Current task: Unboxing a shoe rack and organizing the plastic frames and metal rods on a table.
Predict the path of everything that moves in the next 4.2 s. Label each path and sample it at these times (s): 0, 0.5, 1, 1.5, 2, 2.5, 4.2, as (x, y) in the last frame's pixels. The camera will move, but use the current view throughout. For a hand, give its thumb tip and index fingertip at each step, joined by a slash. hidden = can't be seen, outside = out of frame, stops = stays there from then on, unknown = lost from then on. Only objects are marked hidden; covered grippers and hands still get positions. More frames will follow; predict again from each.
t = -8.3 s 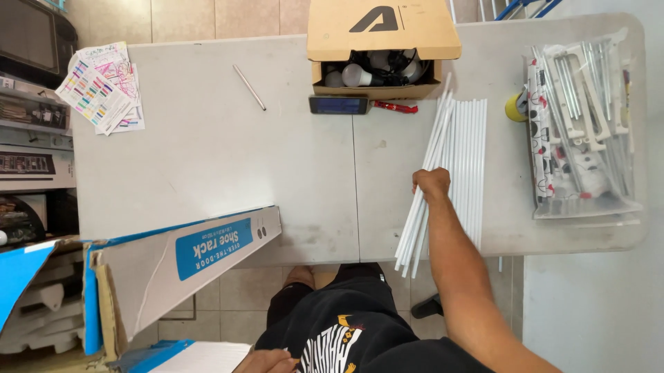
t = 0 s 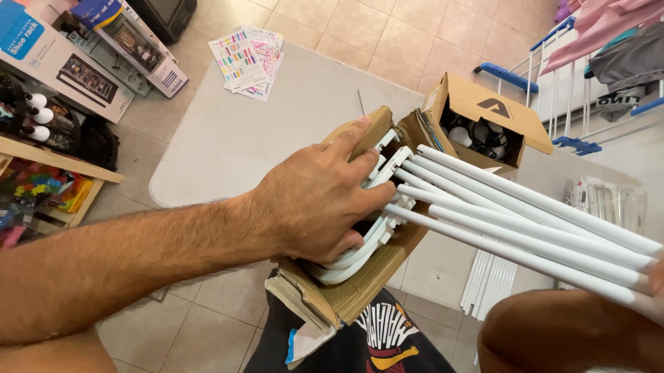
shoe rack cardboard box: (358, 243) (355, 242) (349, 231) (352, 231) (322, 214) (323, 209) (336, 226)
bundle of white rods: hidden hidden (544, 179) (529, 157) (480, 87) (381, 132) (513, 159)
left hand: (359, 250)/(375, 192) (354, 246)/(373, 194) (350, 233)/(372, 185) (351, 232)/(376, 188) (324, 203)/(361, 172) (313, 193)/(357, 160) (333, 225)/(362, 186)

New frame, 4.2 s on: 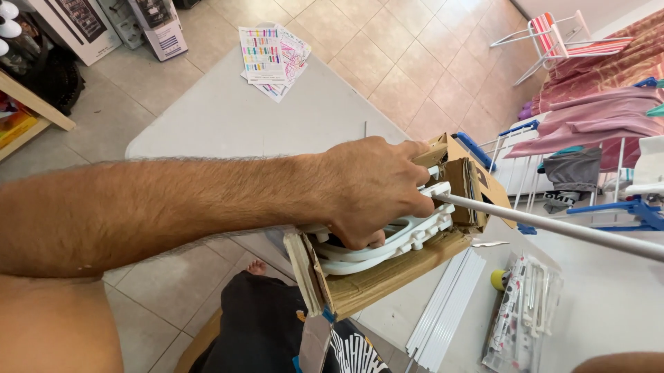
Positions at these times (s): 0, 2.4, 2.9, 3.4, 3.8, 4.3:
shoe rack cardboard box: (379, 243) hidden (299, 179) stops
bundle of white rods: (437, 303) (452, 297) (451, 296) (450, 299) (496, 315) (499, 286)
right hand: (617, 207)/(655, 203) (439, 312)/(455, 313) (439, 309)/(451, 311) (439, 312)/(448, 313) (464, 330)/(473, 326) (442, 323)/(458, 299)

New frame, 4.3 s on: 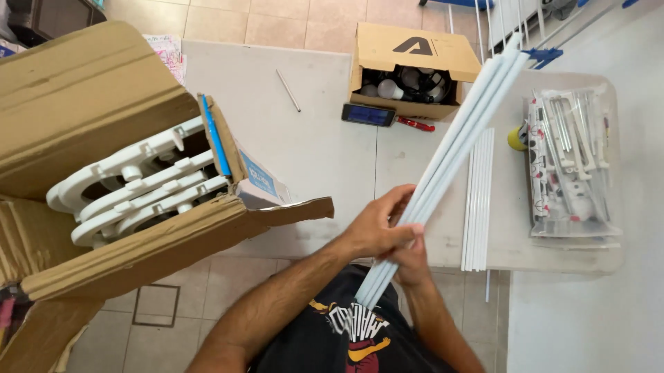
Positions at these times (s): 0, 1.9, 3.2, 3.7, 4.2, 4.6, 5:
shoe rack cardboard box: (150, 186) (283, 225) (304, 222) (300, 206) (300, 193) (289, 175) (281, 139)
bundle of white rods: (441, 174) hidden hidden hidden (145, 309) outside outside
left hand: (423, 234)/(418, 190) outside (104, 360)/(134, 321) (109, 350)/(130, 312) (123, 340)/(138, 303) (121, 314)/(136, 292) (160, 276)/(139, 256)

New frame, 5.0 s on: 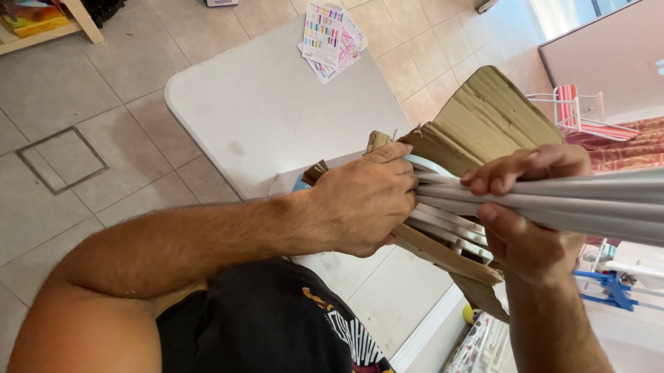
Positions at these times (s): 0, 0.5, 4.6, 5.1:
shoe rack cardboard box: (441, 202) (443, 203) (437, 169) (567, 225)
bundle of white rods: (427, 329) (427, 329) (427, 329) (456, 331)
left hand: (399, 239)/(389, 209) (401, 233)/(391, 200) (390, 194)/(411, 147) (534, 297)/(539, 270)
right hand: (483, 208)/(537, 167) (527, 185)/(557, 152) (549, 357)/(552, 354) (418, 344)/(432, 357)

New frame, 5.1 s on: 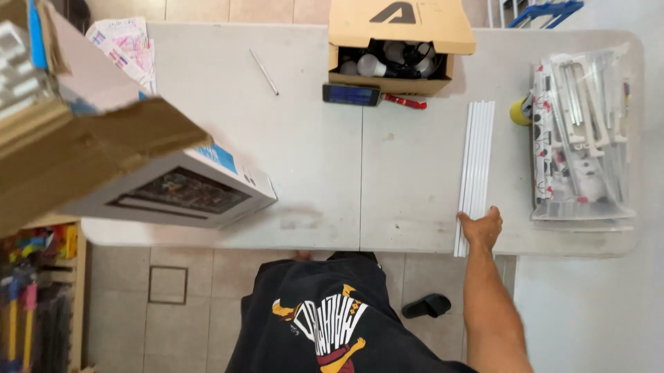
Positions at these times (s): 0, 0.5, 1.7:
bundle of white rods: (475, 178) (484, 173) (509, 172)
right hand: (461, 213)/(493, 210) (461, 205)/(494, 200) (476, 220)/(478, 217)

